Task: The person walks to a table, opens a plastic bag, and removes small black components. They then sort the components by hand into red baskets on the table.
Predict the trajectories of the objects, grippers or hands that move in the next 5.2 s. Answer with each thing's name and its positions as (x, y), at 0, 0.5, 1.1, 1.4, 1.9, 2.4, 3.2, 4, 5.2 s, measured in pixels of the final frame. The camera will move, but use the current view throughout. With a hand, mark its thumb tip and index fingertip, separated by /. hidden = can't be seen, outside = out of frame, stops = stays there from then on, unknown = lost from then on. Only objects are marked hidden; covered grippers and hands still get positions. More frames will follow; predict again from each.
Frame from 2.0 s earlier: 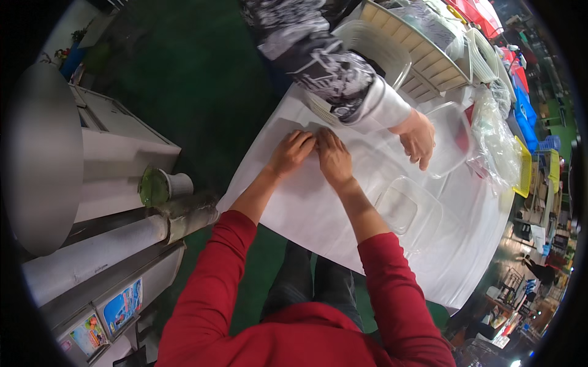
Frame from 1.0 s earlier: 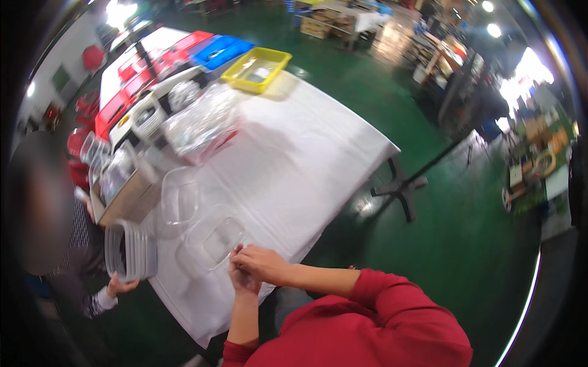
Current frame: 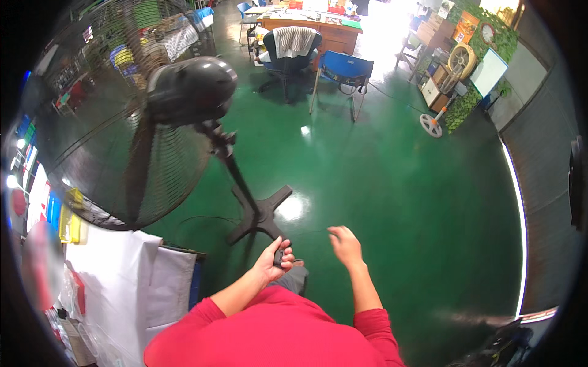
bunch of small black plastic components: (278, 258) (336, 126) (273, 61) (227, 60) (169, 93) (97, 119) hidden (91, 191) (73, 207)
left hand: (280, 236)/(285, 242) (327, 113)/(336, 112) (264, 56)/(270, 56) (218, 60)/(222, 57) (162, 96)/(159, 98) (91, 124)/(94, 119) (92, 191)/(94, 192) (86, 194)/(89, 195) (72, 203)/(74, 204)
right hand: (333, 237)/(332, 231) (405, 234)/(405, 236) (347, 111)/(347, 113) (309, 89)/(310, 90) (175, 77)/(174, 79) (146, 97)/(147, 98) (91, 182)/(92, 183) (80, 194)/(82, 198) (86, 219)/(85, 223)

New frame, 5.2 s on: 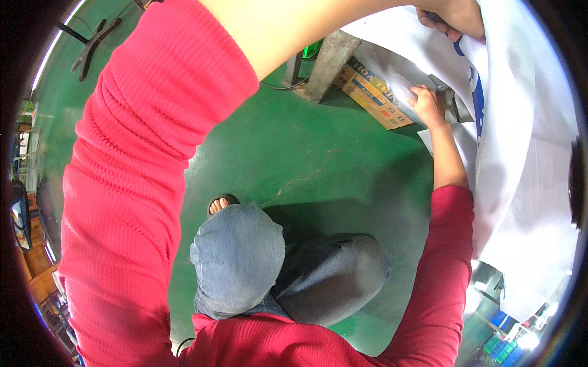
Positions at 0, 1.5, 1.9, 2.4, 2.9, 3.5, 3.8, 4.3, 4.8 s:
bunch of small black plastic components: (435, 17) hidden hidden hidden hidden (354, 117) hidden hidden hidden
clear plastic bag: hidden hidden (275, 158) (284, 200) (259, 179) (248, 166) stops
stack of clear plastic bags: (404, 83) (277, 156) (277, 155) (277, 155) (315, 150) (363, 199) (385, 214) (397, 73) hidden
white tablecloth: (519, 147) (414, 124) (414, 124) (414, 124) (414, 124) (449, 109) (457, 111) (437, 85) (354, 90)
left hand: (464, 62)/(446, 60) (262, 149)/(260, 144) (256, 164)/(253, 164) (255, 221)/(252, 220) (234, 197)/(232, 191) (382, 109)/(376, 111) (480, 194)/(474, 188) (482, 191)/(483, 178) (335, 168)/(342, 154)
right hand: (409, 99)/(414, 90) (322, 154)/(318, 135) (308, 161)/(308, 149) (298, 165)/(283, 130) (329, 152)/(332, 150) (379, 221)/(375, 215) (394, 207)/(403, 197) (420, 107)/(428, 91) (418, 127)/(425, 108)

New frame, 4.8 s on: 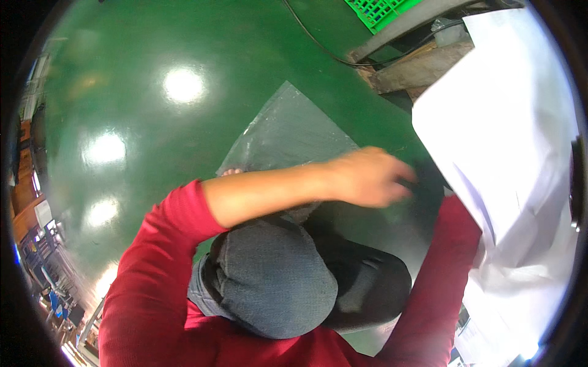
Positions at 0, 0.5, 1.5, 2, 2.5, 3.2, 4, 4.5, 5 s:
clear plastic bag: (287, 138) (303, 146) hidden hidden hidden hidden hidden hidden hidden
left hand: (399, 192)/(409, 177) (264, 136)/(252, 132) unknown
right hand: (467, 168)/(480, 154) (380, 191)/(390, 168) unknown

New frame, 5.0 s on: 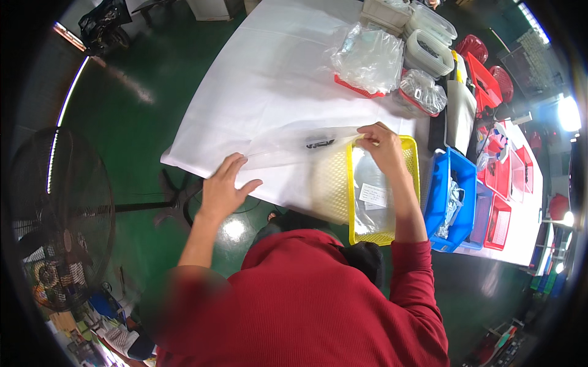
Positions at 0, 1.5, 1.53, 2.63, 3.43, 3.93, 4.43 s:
bunch of small black plastic components: (320, 144) hidden hidden hidden hidden hidden outside
clear plastic bag: (299, 147) (264, 161) (266, 164) (221, 202) (274, 347) outside outside
left hand: (251, 179)/(244, 161) (218, 162)/(201, 137) (221, 164)/(197, 131) (161, 204)/(169, 205) (259, 354)/(261, 344) outside outside
right hand: (360, 141)/(360, 130) (333, 105)/(323, 120) (325, 107)/(315, 122) (272, 137)/(265, 146) (245, 345)/(234, 335) outside outside

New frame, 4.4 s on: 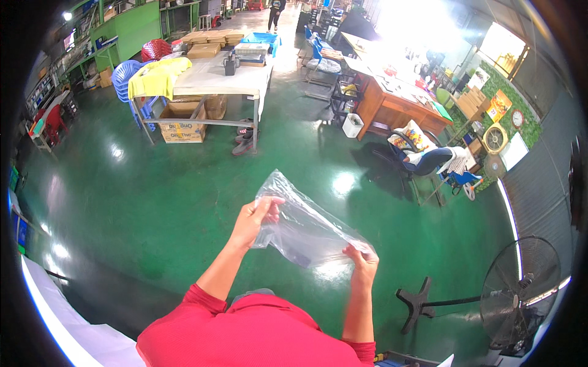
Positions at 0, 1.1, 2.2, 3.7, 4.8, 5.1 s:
bunch of small black plastic components: (296, 257) hidden (331, 277) (333, 268) hidden hidden
clear plastic bag: (308, 228) (316, 246) (318, 254) (325, 246) (339, 288) (341, 295)
left hand: (268, 199)/(280, 203) (402, 349)/(407, 352) (305, 222)/(303, 219) (284, 229)/(300, 209) (296, 250)/(301, 242) (298, 257)/(300, 252)
right hand: (352, 247)/(351, 243) (371, 276)/(372, 271) (360, 270)/(361, 264) (354, 270)/(360, 263) (371, 306)/(377, 303) (372, 316)/(377, 310)

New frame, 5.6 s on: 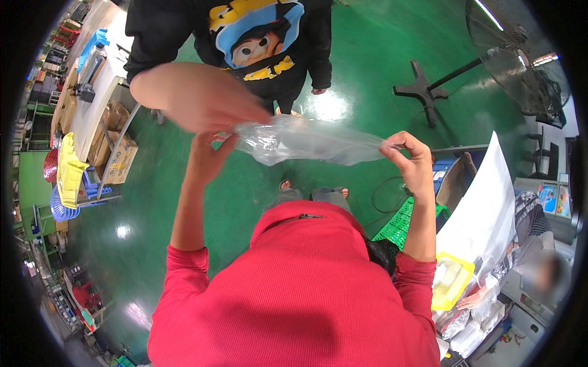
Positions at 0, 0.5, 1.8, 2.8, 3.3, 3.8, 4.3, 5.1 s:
clear plastic bag: (311, 142) (363, 137) (461, 176) (476, 173) (483, 165) (488, 172) (486, 180) (489, 152)
left hand: (234, 137)/(234, 126) (310, 75)/(325, 71) (470, 208)/(467, 201) (500, 181)/(493, 185) (495, 174)/(495, 175) (493, 170)/(503, 162) (490, 179)/(494, 167) (485, 157)/(484, 148)
right hand: (383, 150)/(387, 147) (439, 127)/(429, 125) (484, 193)/(485, 181) (481, 185)/(479, 185) (491, 185)/(491, 182) (503, 183)/(492, 175) (494, 187)/(491, 184) (497, 178)/(492, 182)

